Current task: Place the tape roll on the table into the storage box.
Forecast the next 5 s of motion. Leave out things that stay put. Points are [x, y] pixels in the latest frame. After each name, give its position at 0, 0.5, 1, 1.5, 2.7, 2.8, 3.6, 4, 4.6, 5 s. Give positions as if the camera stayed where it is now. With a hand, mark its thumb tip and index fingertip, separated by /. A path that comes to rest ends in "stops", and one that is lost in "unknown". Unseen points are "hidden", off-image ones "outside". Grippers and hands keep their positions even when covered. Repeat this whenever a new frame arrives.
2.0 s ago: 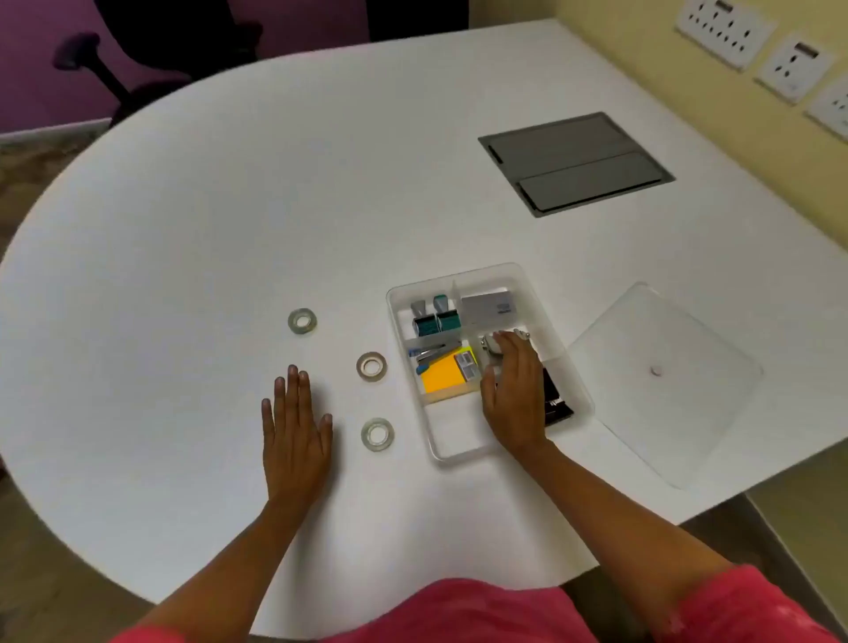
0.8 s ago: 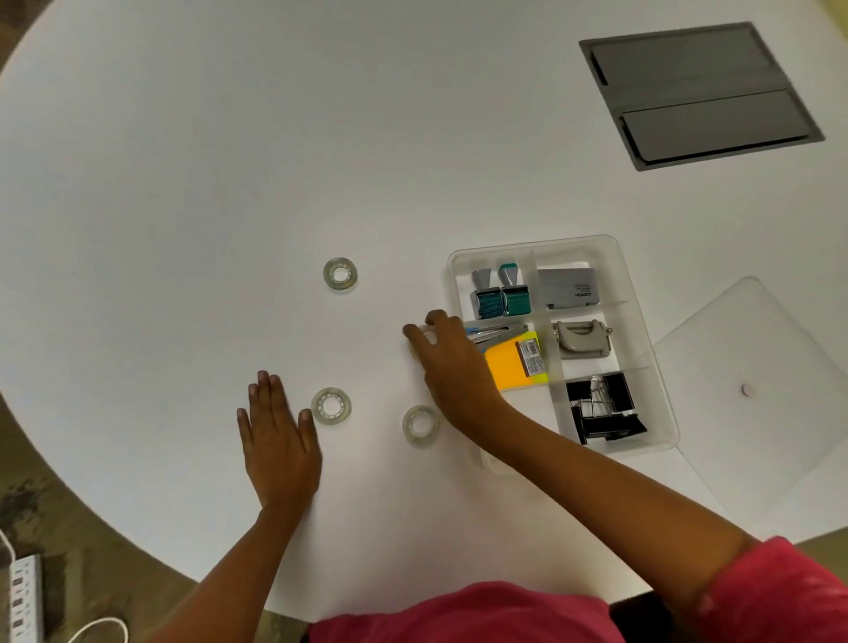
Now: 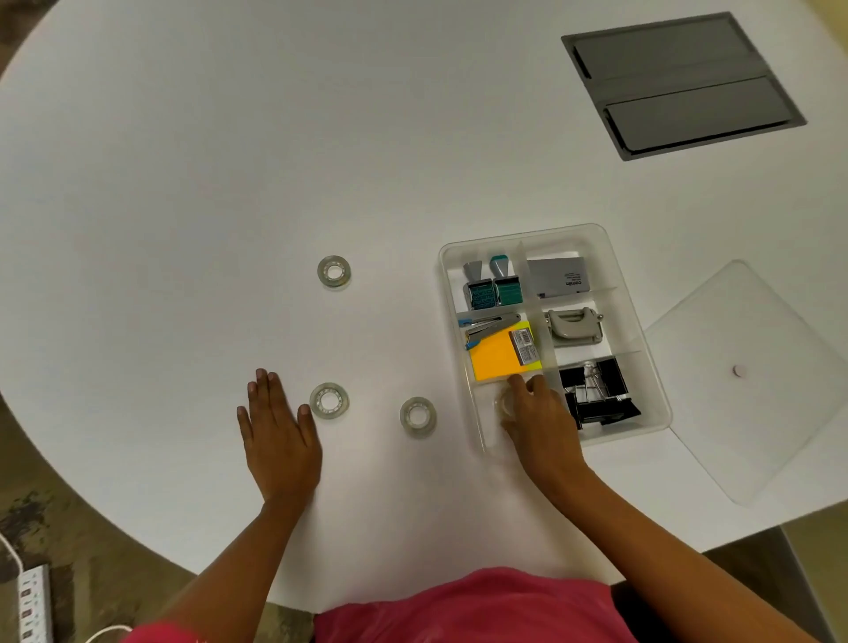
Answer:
clear tape roll: [419, 416] [427, 414] [437, 412] [499, 425] stops
clear tape roll: [329, 400] [329, 400] [329, 400] [329, 400] [341, 392] [362, 386] [537, 417] [537, 420] [537, 425] [537, 428]
clear tape roll: [334, 272] [334, 272] [334, 272] [334, 272] [334, 272] [334, 272] [334, 272] [334, 272] [323, 266] [356, 292]
left hand: [297, 408]/[268, 379] [296, 407]/[268, 379] [302, 413]/[270, 382] [319, 422]/[285, 390] [310, 427]/[281, 393] stops
right hand: [507, 413]/[512, 378] [423, 420]/[397, 386] [441, 436]/[417, 393] [502, 444]/[492, 402] [352, 400]/[326, 368] [372, 400]/[348, 364] [532, 423]/[536, 387] [437, 344]/[432, 315] [339, 283]/[317, 272] [375, 318]/[347, 297]

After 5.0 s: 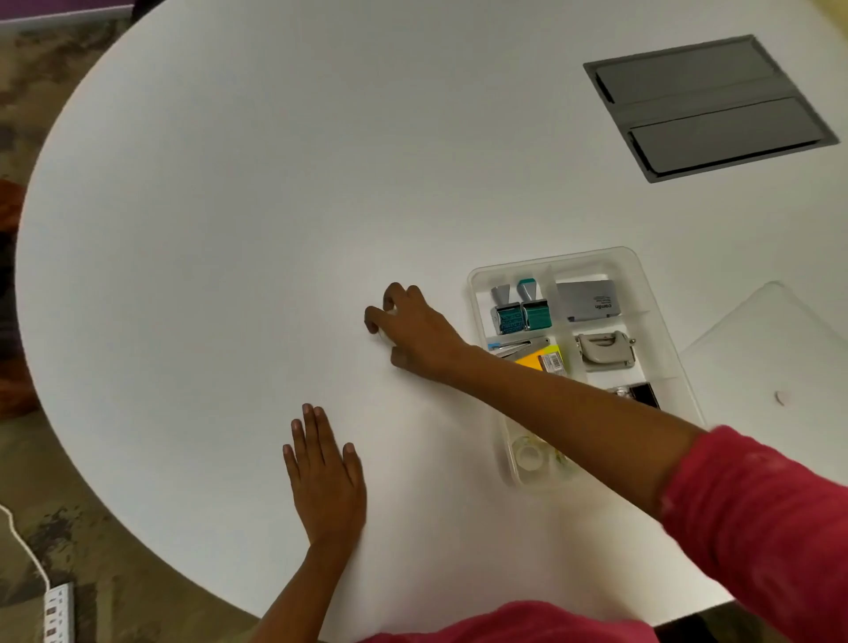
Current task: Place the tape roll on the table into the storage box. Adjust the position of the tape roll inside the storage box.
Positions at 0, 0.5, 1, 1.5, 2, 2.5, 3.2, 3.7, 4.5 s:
clear tape roll: [566, 460] [566, 460] [566, 460] [566, 460] [573, 451] [564, 451] [551, 450] hidden hidden
clear tape roll: [391, 318] [572, 441] [573, 479] [652, 530] stops
left hand: [342, 448]/[312, 414] [348, 447]/[314, 415] [354, 450]/[319, 417] [447, 446]/[465, 412] [512, 429]/[496, 408] [505, 425]/[498, 421] [488, 405]/[482, 403] stops
right hand: [406, 342]/[378, 321] [534, 443]/[543, 398] [537, 444]/[523, 416] [603, 455]/[592, 431] [587, 443]/[585, 427] [563, 435]/[553, 414] [533, 447]/[559, 409] [543, 441]/[575, 424] [549, 437]/[524, 410]

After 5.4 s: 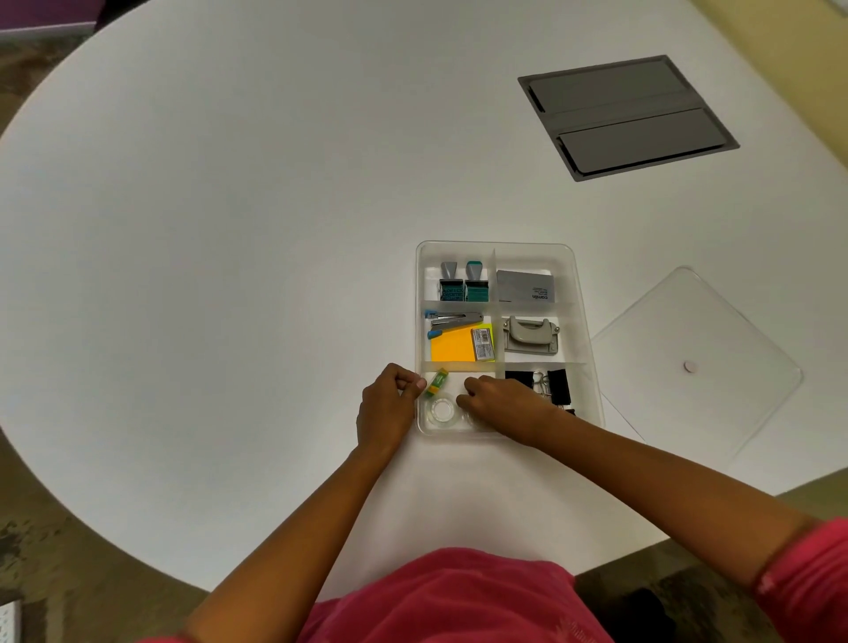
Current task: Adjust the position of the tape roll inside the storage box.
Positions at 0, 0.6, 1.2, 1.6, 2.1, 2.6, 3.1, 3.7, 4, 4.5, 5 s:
clear tape roll: [436, 384] [436, 384] [443, 392] [444, 406] [446, 407] [442, 415] [446, 414] stops
right hand: [486, 403]/[465, 393] [490, 401]/[470, 387] [472, 394]/[464, 394] [463, 420]/[457, 410] [454, 392]/[436, 380] [452, 405]/[435, 392] [446, 395]/[434, 393] [490, 387]/[474, 378] [485, 391]/[480, 391] [488, 399]/[488, 396] [496, 413]/[490, 403]

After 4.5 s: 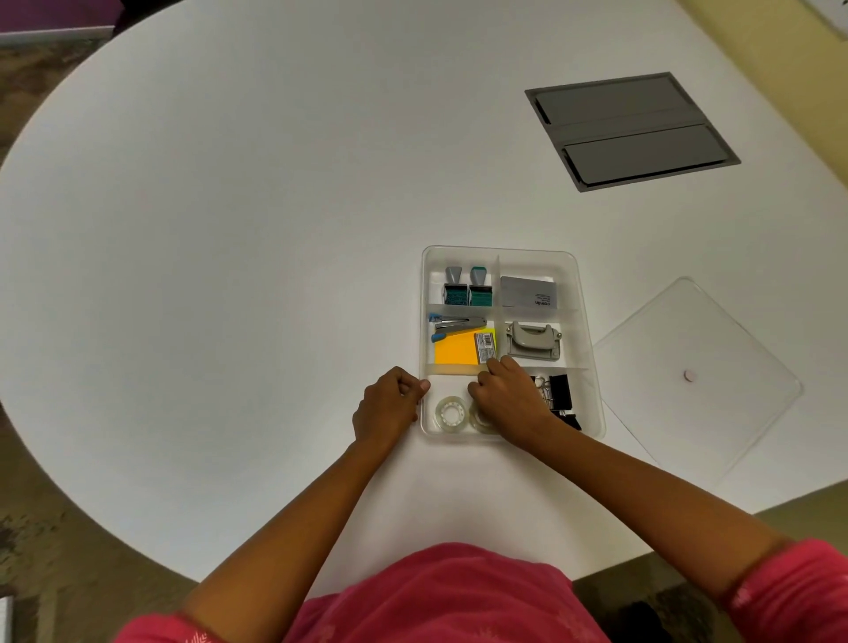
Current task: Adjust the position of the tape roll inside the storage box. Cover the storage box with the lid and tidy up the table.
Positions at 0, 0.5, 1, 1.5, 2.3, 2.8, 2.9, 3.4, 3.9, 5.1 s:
clear plastic lid: [690, 378] [690, 378] [690, 378] [690, 378] [690, 378] [690, 378] [690, 378] [690, 378] [690, 378] [725, 409]
left hand: [428, 378]/[418, 390] [426, 379]/[418, 390] [426, 378]/[418, 389] [425, 378]/[417, 389] [426, 378]/[420, 389] [425, 378]/[418, 390] [425, 378]/[418, 390] [425, 379]/[419, 391] [424, 378]/[418, 390] [402, 401]/[399, 403]
right hand: [490, 402]/[489, 398] [498, 416]/[492, 406] [446, 403]/[428, 396] [462, 401]/[444, 387] [465, 417]/[460, 398] [460, 404]/[451, 394] [460, 403]/[451, 395] [485, 408]/[476, 383] [508, 415]/[493, 380] [678, 446]/[652, 429]

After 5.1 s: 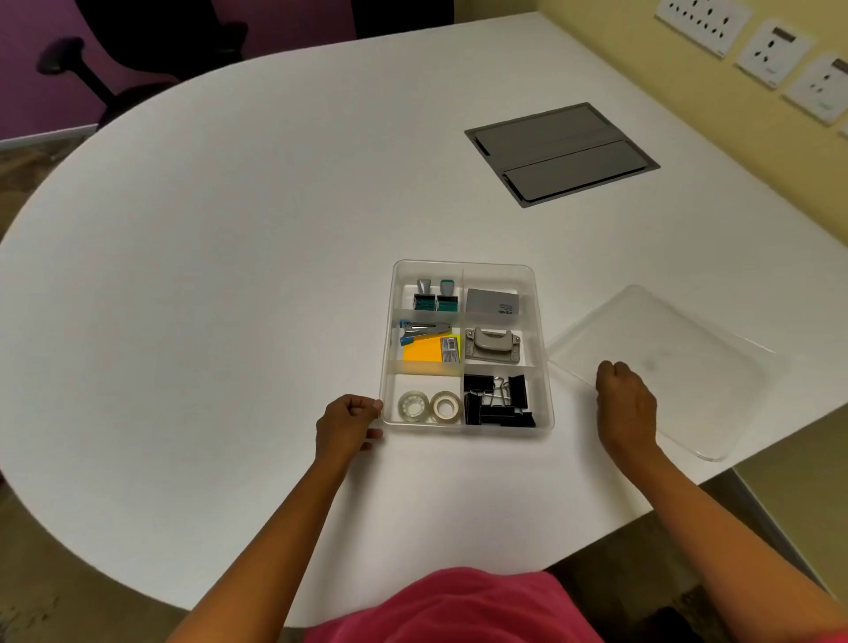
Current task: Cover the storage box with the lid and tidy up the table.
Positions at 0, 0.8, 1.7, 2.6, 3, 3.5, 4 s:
clear plastic lid: [662, 367] [573, 288] [491, 344] [471, 343] [471, 342] [469, 333] [466, 337]
left hand: [377, 404]/[375, 408] [389, 395]/[376, 391] [386, 388]/[380, 397] [397, 414]/[381, 401] [388, 411]/[381, 402] stops
right hand: [631, 409]/[606, 397] [610, 306]/[631, 344] [488, 419]/[485, 445] [541, 412]/[551, 437] [551, 419]/[558, 416] [554, 415]/[557, 406] [547, 414]/[545, 418]

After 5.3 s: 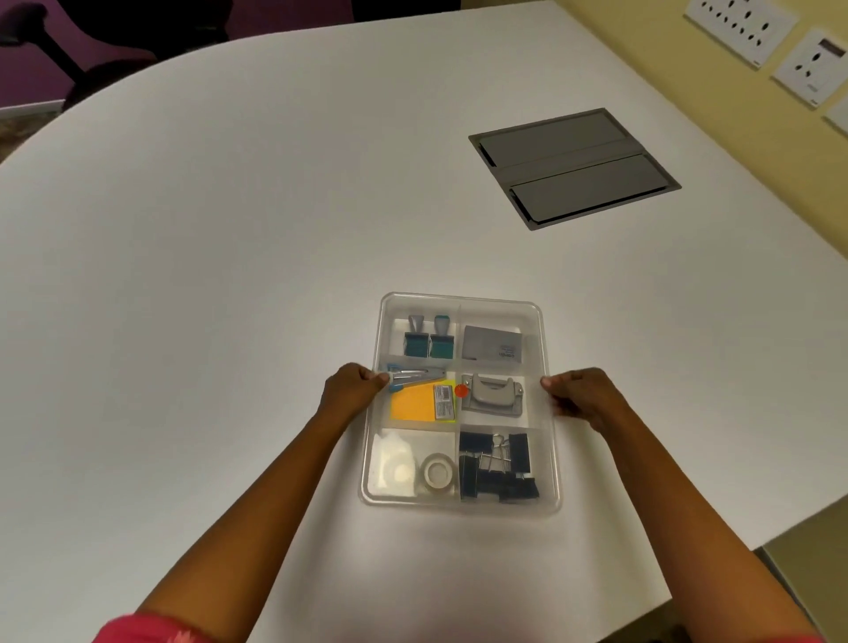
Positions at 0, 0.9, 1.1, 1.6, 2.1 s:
left hand: [386, 371]/[375, 386] [396, 291]/[379, 304] [397, 291]/[381, 307] [410, 367]/[382, 326] [416, 380]/[385, 338]
right hand: [539, 380]/[546, 390] [526, 307]/[533, 314] [525, 304]/[531, 313] [514, 371]/[543, 337] [509, 375]/[538, 342]

